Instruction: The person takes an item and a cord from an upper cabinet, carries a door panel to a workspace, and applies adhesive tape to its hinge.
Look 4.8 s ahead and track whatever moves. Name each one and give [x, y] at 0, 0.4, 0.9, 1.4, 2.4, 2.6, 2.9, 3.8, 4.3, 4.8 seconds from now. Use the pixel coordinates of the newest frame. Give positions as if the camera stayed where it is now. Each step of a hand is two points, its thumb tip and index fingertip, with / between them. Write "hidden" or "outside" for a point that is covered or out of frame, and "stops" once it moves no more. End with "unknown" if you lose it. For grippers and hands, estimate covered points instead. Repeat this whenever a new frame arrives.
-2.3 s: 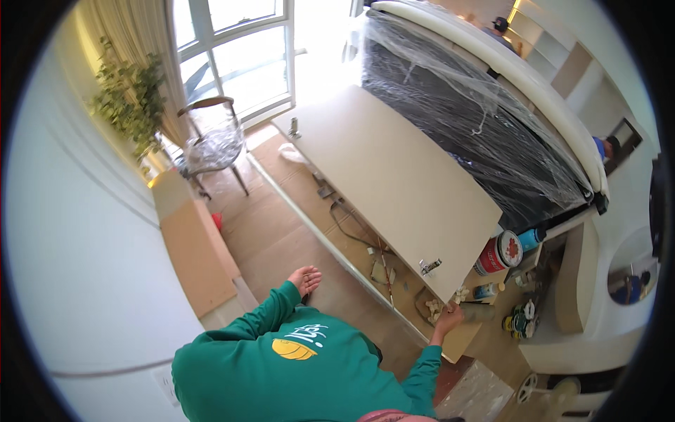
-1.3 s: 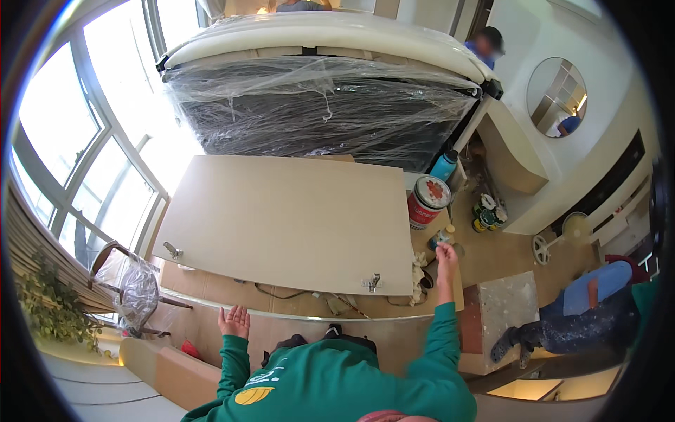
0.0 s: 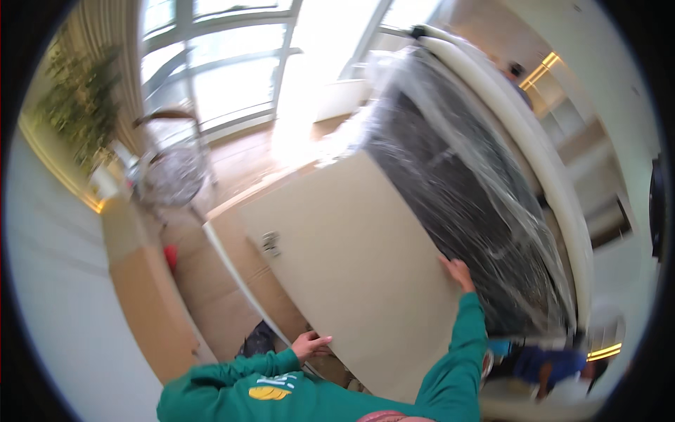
plain beige door panel with hinges: [353, 269] [361, 268] [353, 267] [380, 288] [539, 186] [510, 167] [486, 190] [520, 328] outside outside
left hand: [331, 337]/[331, 334] [335, 336]/[335, 335] [322, 332]/[321, 333] [310, 346]/[316, 339] [477, 226]/[483, 223] [455, 220]/[461, 219] [448, 225]/[453, 230] [427, 301]/[438, 303] [475, 361]/[477, 365] [454, 390]/[459, 388]
right hand: [441, 260]/[451, 268] [443, 257]/[453, 274] [438, 262]/[445, 277] [453, 276]/[474, 286] unknown

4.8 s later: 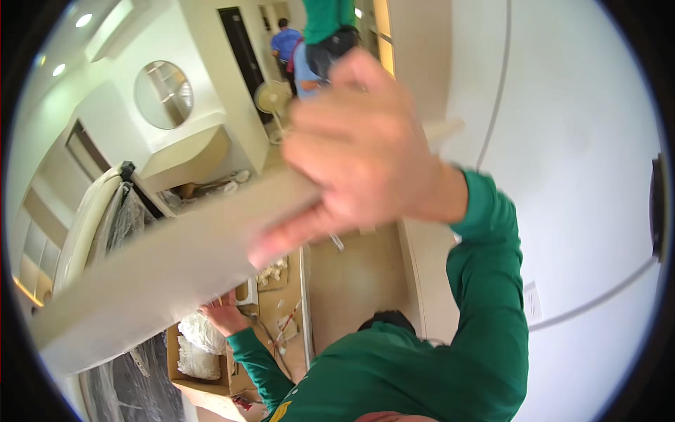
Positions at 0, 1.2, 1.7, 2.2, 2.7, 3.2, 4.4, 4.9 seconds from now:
plain beige door panel with hinges: [190, 264] outside outside [306, 407] [329, 403] outside outside hidden
left hand: [197, 304]/[199, 289] [301, 417]/[296, 416] outside [308, 420]/[300, 412] [331, 386]/[326, 384] [326, 413]/[320, 411] outside outside
right hand: [274, 249]/[333, 166] [241, 354]/[215, 316] outside/[227, 403] [317, 313]/[312, 258] [335, 250]/[329, 202] [308, 331]/[287, 283] outside/[165, 402] unknown

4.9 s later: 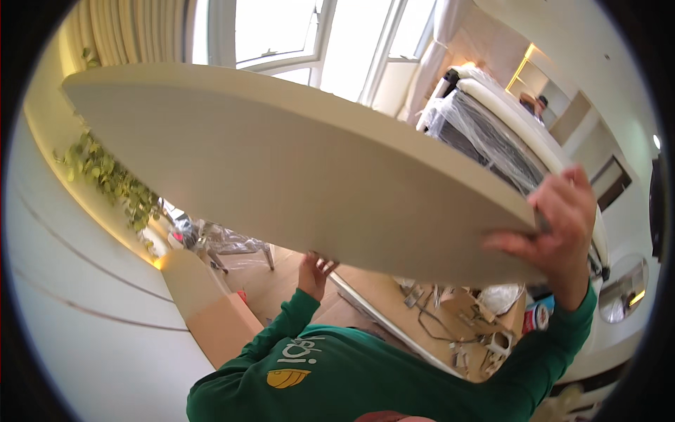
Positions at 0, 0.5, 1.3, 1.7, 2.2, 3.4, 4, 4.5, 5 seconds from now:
plain beige door panel with hinges: [316, 174] [281, 90] [227, 71] [246, 65] [298, 90] [304, 129] [304, 133] [306, 130] [308, 128]
left hand: [309, 253]/[317, 246] [244, 182]/[251, 171] [195, 145]/[197, 143] [229, 138]/[224, 139] [279, 129]/[271, 130] [278, 148]/[266, 150] [280, 153]/[272, 153] [279, 150]/[272, 149] [280, 146]/[270, 149]
right hand: [484, 250]/[540, 217] [413, 71]/[467, 60] [286, 34]/[312, 31] [316, 58]/[326, 59] [349, 87]/[348, 86] [330, 110]/[330, 108] [325, 110]/[325, 108] stops

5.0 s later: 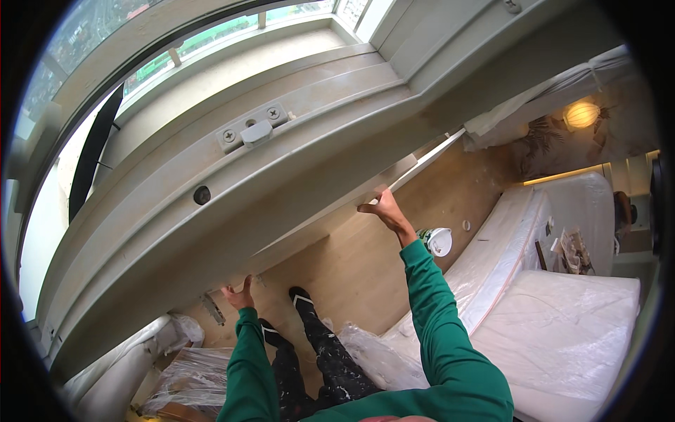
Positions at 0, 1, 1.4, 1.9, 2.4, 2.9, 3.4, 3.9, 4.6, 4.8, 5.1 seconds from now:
plain beige door panel with hinges: [311, 232] [300, 298] stops
left hand: [247, 276]/[226, 277] [268, 421]/[276, 418] outside outside outside outside outside outside outside outside outside
right hand: [358, 210]/[357, 190] [270, 318]/[278, 311] outside outside outside outside outside outside outside outside outside

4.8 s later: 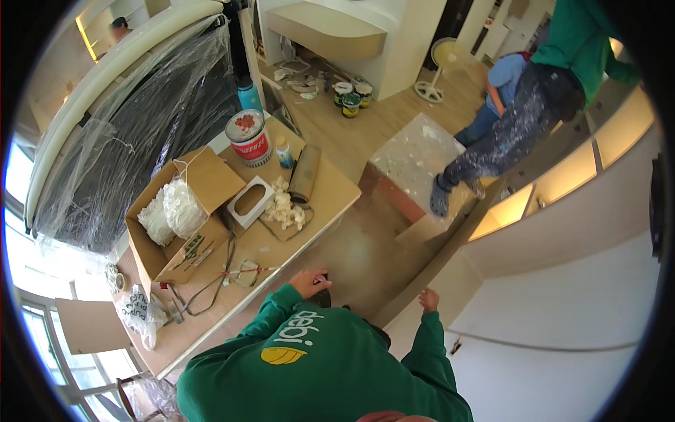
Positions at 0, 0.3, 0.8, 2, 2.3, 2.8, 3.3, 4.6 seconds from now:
beige door panel with taped edges: hidden [277, 118] [277, 118] [277, 118] [277, 118] [273, 94] [287, 92] [290, 93]
left hand: [330, 285]/[325, 272] [356, 238]/[349, 231] [360, 189]/[347, 187] [315, 209]/[309, 212] [310, 156]/[303, 159] [310, 117]/[307, 120] [303, 85]/[296, 90] [312, 91]/[305, 94]
right hand: [425, 287]/[423, 290] [432, 244]/[428, 247] [419, 205]/[416, 209] [288, 91]/[288, 90] [260, 95]/[265, 85] [278, 83]/[277, 76] [293, 73]/[292, 73] [257, 66]/[257, 76]

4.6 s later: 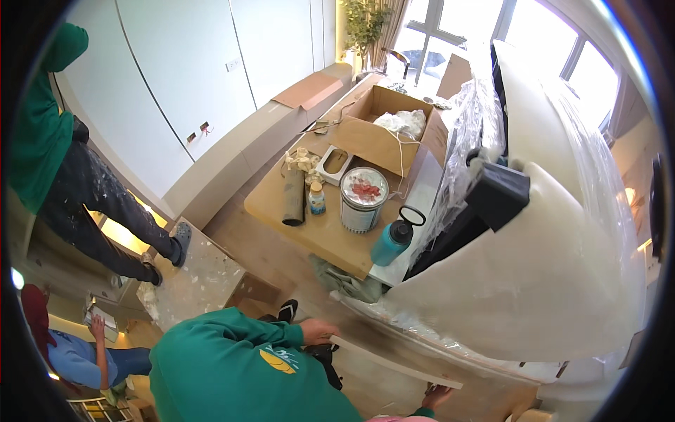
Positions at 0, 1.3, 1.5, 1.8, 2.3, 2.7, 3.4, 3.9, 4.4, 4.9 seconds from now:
beige door panel with taped edges: [385, 378] [356, 313] [405, 270] [477, 186] [519, 121] [500, 168] [387, 202] [380, 203] [349, 216] [357, 209]
left hand: [329, 343]/[338, 335] [265, 243]/[267, 225] [235, 165]/[254, 141] [263, 198]/[273, 198] [253, 156]/[278, 158] [248, 141]/[270, 136] [251, 124]/[269, 134] [267, 121]/[281, 130] [278, 107]/[286, 115] [293, 93]/[299, 104]
right hand: [455, 385]/[448, 375] [398, 366]/[406, 355] [416, 379]/[443, 374] unknown

